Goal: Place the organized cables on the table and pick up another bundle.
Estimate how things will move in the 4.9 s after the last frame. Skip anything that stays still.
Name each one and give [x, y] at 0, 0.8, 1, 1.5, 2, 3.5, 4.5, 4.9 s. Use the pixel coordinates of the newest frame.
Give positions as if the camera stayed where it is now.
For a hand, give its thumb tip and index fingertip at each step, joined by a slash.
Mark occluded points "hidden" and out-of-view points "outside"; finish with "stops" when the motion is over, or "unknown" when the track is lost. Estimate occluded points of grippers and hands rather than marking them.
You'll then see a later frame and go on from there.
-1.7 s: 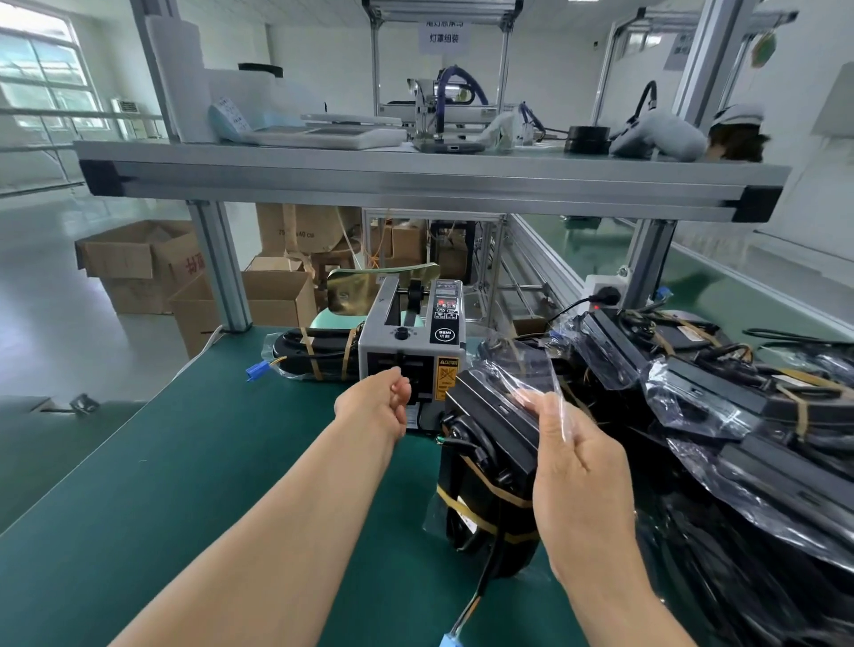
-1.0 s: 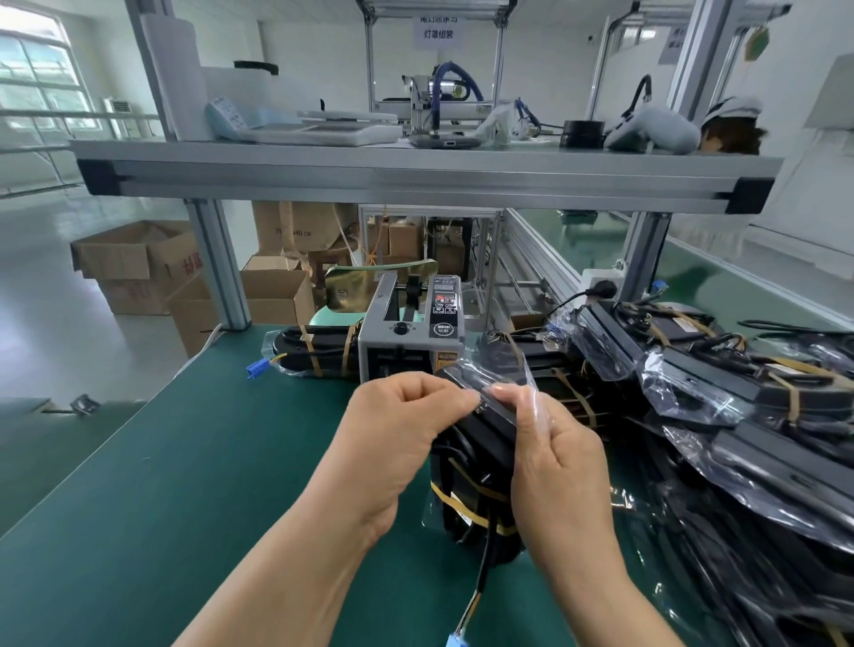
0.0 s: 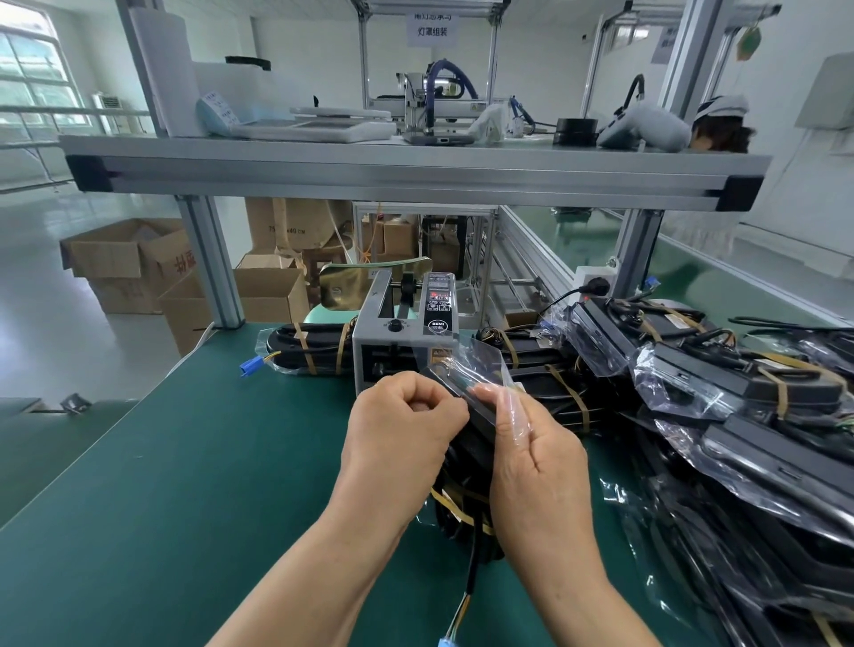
black lamp unit with cable, rubber bands and plastic film: [470, 464] [471, 467] [470, 464] [472, 464] [471, 467] [444, 484] stops
left hand: [462, 403]/[455, 395] [477, 398]/[445, 389] [444, 387]/[444, 384] [490, 409]/[436, 399] [483, 393]/[430, 405] [480, 492]/[476, 430] [366, 369]/[379, 377] [392, 365]/[393, 373]
right hand: [506, 392]/[464, 415] [511, 393]/[467, 395] [512, 391]/[471, 408] [514, 399]/[469, 397] [517, 401]/[466, 402] [547, 425]/[525, 427] [522, 443]/[504, 460] [514, 454]/[500, 472]

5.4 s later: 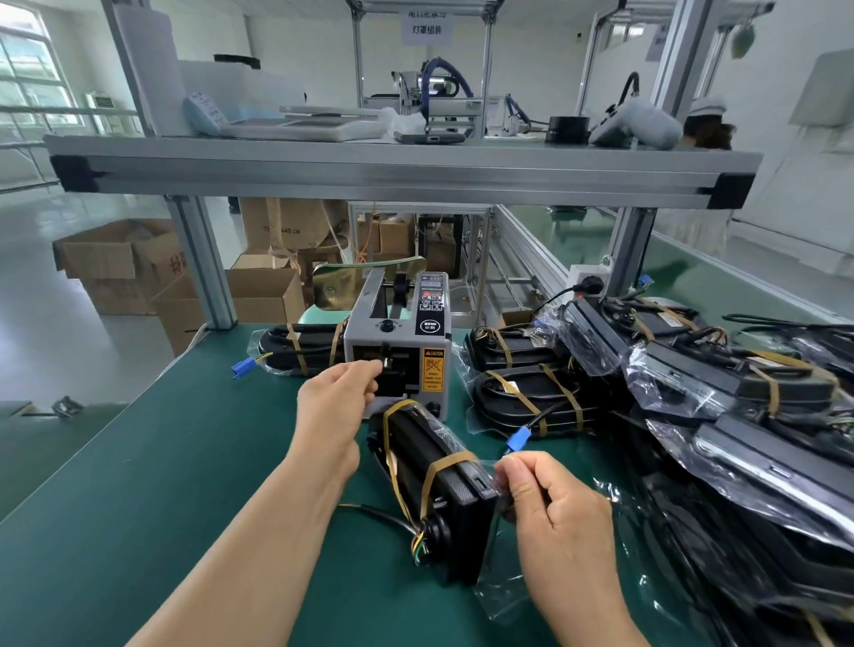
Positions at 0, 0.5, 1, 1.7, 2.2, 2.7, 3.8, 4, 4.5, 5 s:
black lamp unit with cable, rubber bands and plastic film: [431, 484] [437, 501] [439, 505] [438, 504] [435, 503] [434, 503] [434, 491] [435, 486] [444, 484] [447, 483]
left hand: [378, 365]/[379, 375] [472, 463]/[461, 478] [459, 472]/[449, 481] [464, 481]/[452, 483] [469, 479]/[446, 460] [476, 493]/[444, 464] [472, 513]/[432, 473] [468, 509]/[430, 474] [372, 373]/[378, 379] [388, 370]/[378, 364]
right hand: [506, 464]/[490, 486] [498, 461]/[485, 485] [493, 462]/[482, 486] [493, 466]/[479, 488] [488, 466]/[474, 483] [489, 466]/[476, 489] [402, 398]/[415, 400] [416, 387]/[424, 401] [440, 384]/[444, 404] [446, 383]/[451, 402]

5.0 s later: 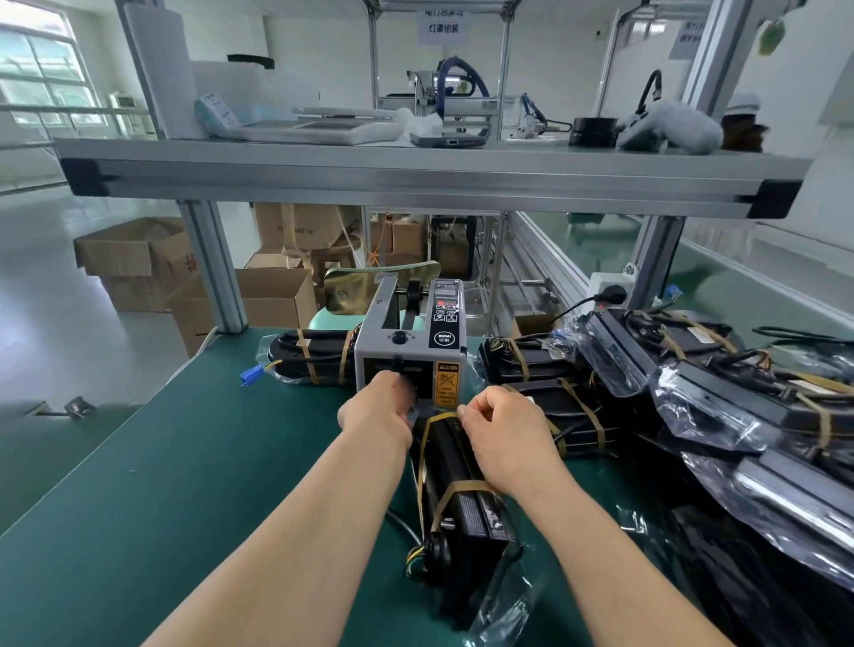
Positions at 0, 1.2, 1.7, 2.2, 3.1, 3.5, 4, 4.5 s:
black lamp unit with cable, rubber bands and plastic film: [460, 510] [443, 511] [445, 513] [448, 513] [448, 513] [454, 526] [413, 509] [204, 408]
left hand: [399, 383]/[389, 377] [436, 420]/[423, 429] [436, 415]/[422, 405] [444, 414]/[425, 421] [428, 419]/[427, 422] [398, 451]/[427, 421] [330, 470]/[368, 479] [136, 384]/[167, 405]
right hand: [461, 402]/[466, 422] [439, 406]/[441, 426] [441, 406]/[446, 427] [444, 407]/[447, 428] [440, 409]/[442, 427] [403, 449]/[440, 424] [411, 422]/[393, 398] [270, 387]/[268, 348]

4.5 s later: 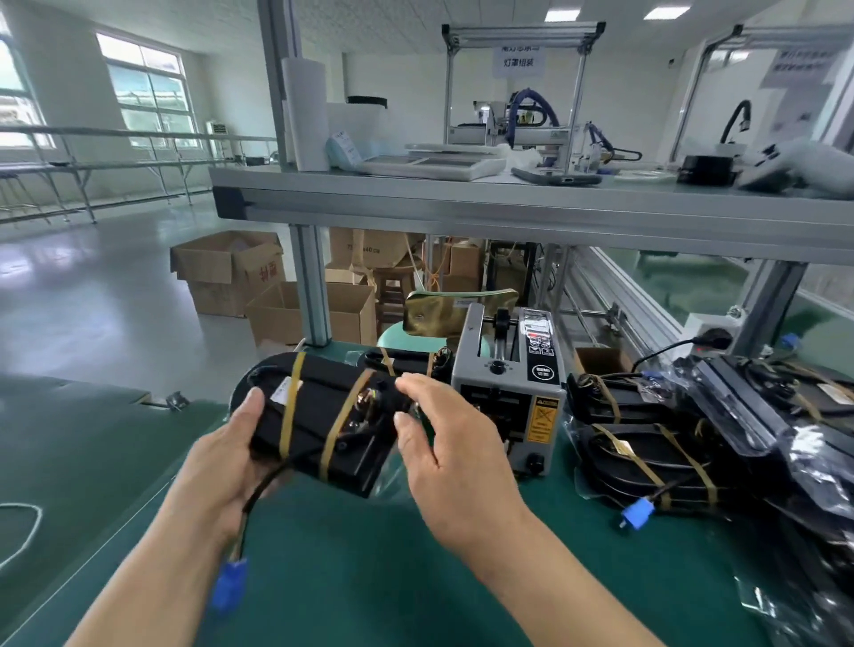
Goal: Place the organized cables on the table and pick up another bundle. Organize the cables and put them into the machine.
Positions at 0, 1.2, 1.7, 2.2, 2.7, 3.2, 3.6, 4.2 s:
black lamp unit with cable, rubber bands and plastic film: [323, 420] [314, 353] [316, 352] [346, 367] stops
left hand: [265, 392]/[287, 413] [297, 336]/[296, 364] [283, 343]/[289, 385] [443, 393]/[453, 388] [834, 390]/[835, 400] outside outside [711, 520]/[689, 489]
right hand: [397, 409]/[392, 370] [317, 382]/[332, 380] [333, 376]/[338, 361] [475, 416]/[470, 390] outside outside outside outside

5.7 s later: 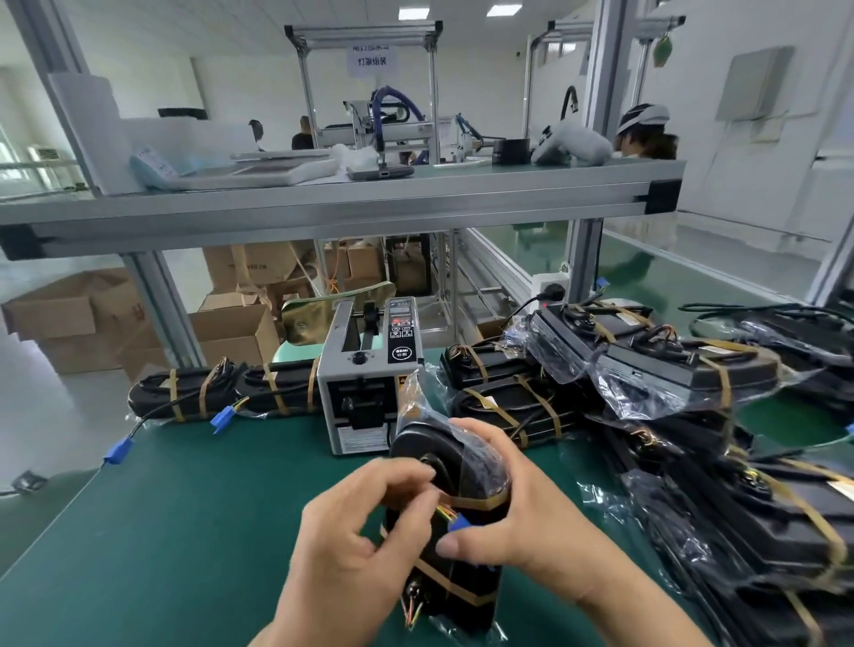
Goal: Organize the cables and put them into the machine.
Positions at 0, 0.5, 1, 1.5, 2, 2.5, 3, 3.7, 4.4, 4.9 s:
black lamp unit with cable, rubber bands and plastic film: [447, 520] [446, 536] [445, 533] [458, 517] [456, 516] [460, 510] [476, 474] [475, 476] [468, 484] [469, 484]
left hand: [430, 495]/[435, 475] [490, 476]/[504, 482] [486, 429]/[499, 435] [433, 408]/[435, 414] [461, 439]/[464, 406] [439, 380]/[439, 385] [352, 409]/[358, 414] [372, 398]/[370, 403] [446, 400]/[447, 421] [441, 403]/[443, 418]
right hand: [438, 551]/[440, 429] [444, 545]/[433, 448] [439, 548]/[418, 428] [456, 543]/[439, 434] [458, 542]/[435, 436] [461, 542]/[443, 433] [453, 500]/[463, 399] [446, 484]/[462, 406] [448, 493]/[446, 422] [447, 492]/[447, 421]

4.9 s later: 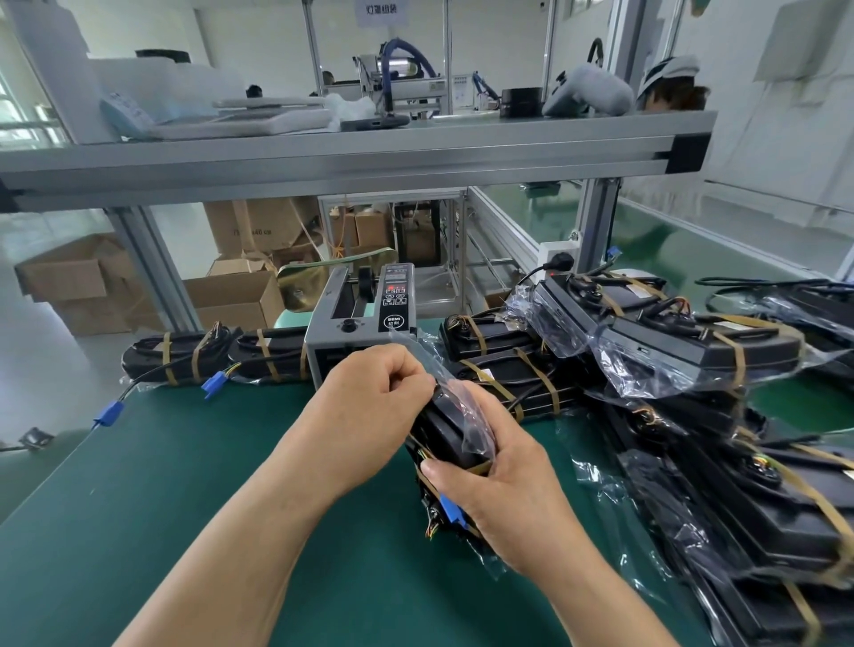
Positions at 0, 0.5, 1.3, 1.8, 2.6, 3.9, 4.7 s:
left hand: [426, 375]/[427, 391] [430, 378]/[429, 392] [435, 380]/[430, 392] [438, 389]/[415, 386] [421, 372]/[421, 402] [426, 380]/[422, 398] [423, 395]/[405, 404]

